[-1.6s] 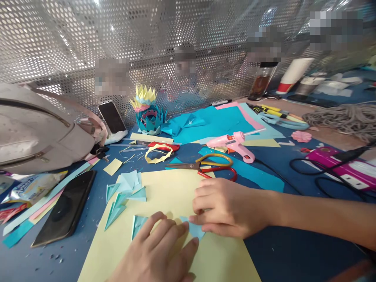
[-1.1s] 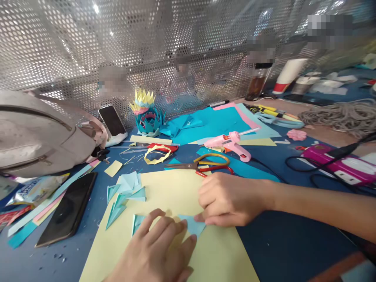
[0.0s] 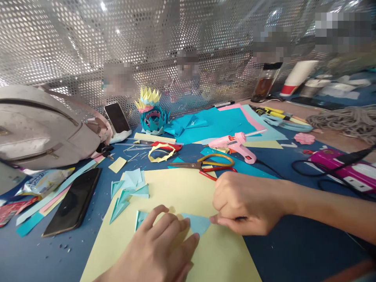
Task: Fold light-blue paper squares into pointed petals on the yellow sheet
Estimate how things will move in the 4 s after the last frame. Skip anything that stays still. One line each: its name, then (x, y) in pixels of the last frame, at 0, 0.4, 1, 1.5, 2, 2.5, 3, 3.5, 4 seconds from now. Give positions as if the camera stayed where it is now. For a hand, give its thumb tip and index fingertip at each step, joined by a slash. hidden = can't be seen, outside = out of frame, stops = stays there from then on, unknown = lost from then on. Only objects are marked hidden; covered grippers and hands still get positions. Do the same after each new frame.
light-blue folded paper: (196, 224) (197, 225) (200, 220) (195, 216) (197, 223) stops
left hand: (191, 253)/(197, 237) (188, 247)/(199, 241) (191, 217)/(190, 214) (185, 207)/(184, 211) (190, 221)/(196, 225) (191, 229)/(199, 227) (192, 232)/(200, 228) stops
right hand: (219, 220)/(245, 220) (219, 222)/(242, 222) (197, 215)/(208, 213) (199, 211)/(217, 212) (205, 214)/(201, 221) (208, 210)/(204, 222) (208, 211)/(204, 221) (209, 213)/(205, 223) (209, 218)/(198, 222)

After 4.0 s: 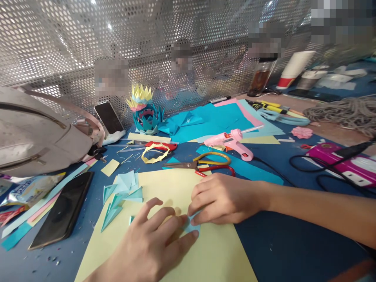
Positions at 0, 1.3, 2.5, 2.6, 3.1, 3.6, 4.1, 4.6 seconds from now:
light-blue folded paper: (191, 226) (192, 226) (194, 223) (194, 223) (190, 231) (188, 235) (191, 228) (187, 225)
left hand: (185, 236)/(198, 231) (187, 240)/(198, 234) (192, 245)/(197, 237) (192, 248)/(198, 236) (188, 245)/(193, 240) (186, 249)/(194, 241) (189, 260)/(197, 242) (179, 246)/(189, 231)
right hand: (204, 222)/(194, 225) (204, 223)/(195, 227) (207, 214)/(223, 214) (207, 216)/(218, 214) (203, 249)/(180, 225) (194, 259)/(174, 233) (209, 239)/(190, 213) (186, 217)/(198, 213)

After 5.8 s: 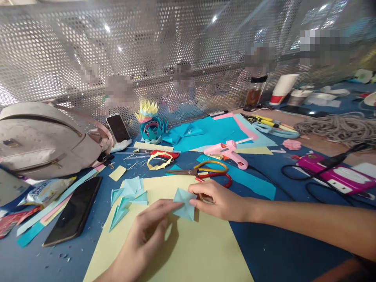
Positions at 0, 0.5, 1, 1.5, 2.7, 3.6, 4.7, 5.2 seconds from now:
light-blue folded paper: (184, 204) (184, 212) (184, 218) (188, 231) (191, 231) (189, 231) (192, 229) (193, 230)
left hand: (170, 217)/(184, 204) (172, 216)/(181, 204) (179, 227)/(179, 202) (176, 217)/(178, 185) (179, 247)/(182, 229) (181, 244)/(183, 229) (190, 247)/(189, 222) (188, 249)/(190, 226)
right hand: (189, 202)/(203, 204) (189, 213)/(205, 215) (190, 222)/(198, 217) (187, 224)/(199, 225) (191, 221)/(192, 224) (193, 233)/(189, 227) (205, 225)/(199, 229) (205, 230)/(204, 233)

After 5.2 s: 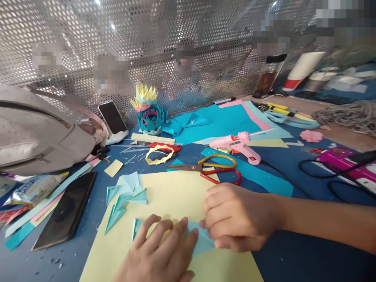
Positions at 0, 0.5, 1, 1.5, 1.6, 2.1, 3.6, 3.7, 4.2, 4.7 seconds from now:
light-blue folded paper: (200, 238) (199, 237) (197, 248) (199, 248) (199, 248) (200, 251) (197, 245) stops
left hand: (195, 260)/(195, 231) (191, 258)/(196, 234) (182, 255)/(195, 247) (190, 256)/(199, 250) (192, 255)/(199, 251) (188, 259)/(197, 252) (192, 256)/(198, 248) (191, 257)/(197, 249) (192, 261)/(198, 251) (190, 259)/(198, 249)
right hand: (217, 246)/(213, 242) (221, 249)/(227, 247) (206, 248)/(196, 236) (197, 251)/(194, 228) (195, 248)/(194, 230) (191, 246)/(195, 234) (220, 255)/(198, 240) (220, 254)/(197, 240) (213, 239)/(190, 229) (212, 231)/(194, 227)

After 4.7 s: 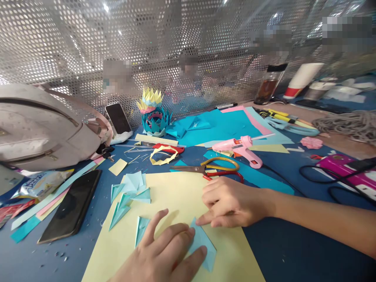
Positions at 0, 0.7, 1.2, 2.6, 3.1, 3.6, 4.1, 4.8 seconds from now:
right hand: (216, 229)/(197, 226) (217, 242)/(204, 235) (216, 246)/(204, 237) (203, 235)/(200, 223) (206, 237)/(207, 231) (210, 233)/(207, 225) (207, 229)/(202, 222) (206, 230)/(203, 226)

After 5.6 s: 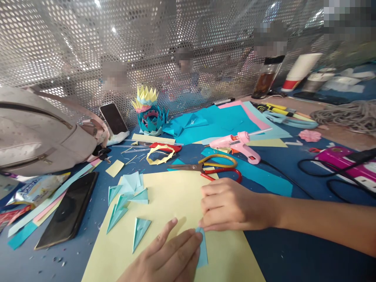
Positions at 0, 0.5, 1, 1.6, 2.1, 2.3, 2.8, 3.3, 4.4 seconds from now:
left hand: (193, 260)/(200, 251) (192, 260)/(198, 250) (191, 262)/(199, 251) (191, 263)/(198, 251) (189, 265)/(196, 253) (192, 268)/(198, 252) (185, 266)/(195, 249) (187, 258)/(194, 247) (189, 262)/(196, 254)
right hand: (206, 231)/(203, 227) (207, 230)/(204, 225) (209, 244)/(210, 230) (207, 232)/(215, 224) (208, 232)/(214, 224) (208, 233)/(214, 224) (206, 236)/(211, 224) (212, 267)/(206, 245) (207, 240)/(207, 237)

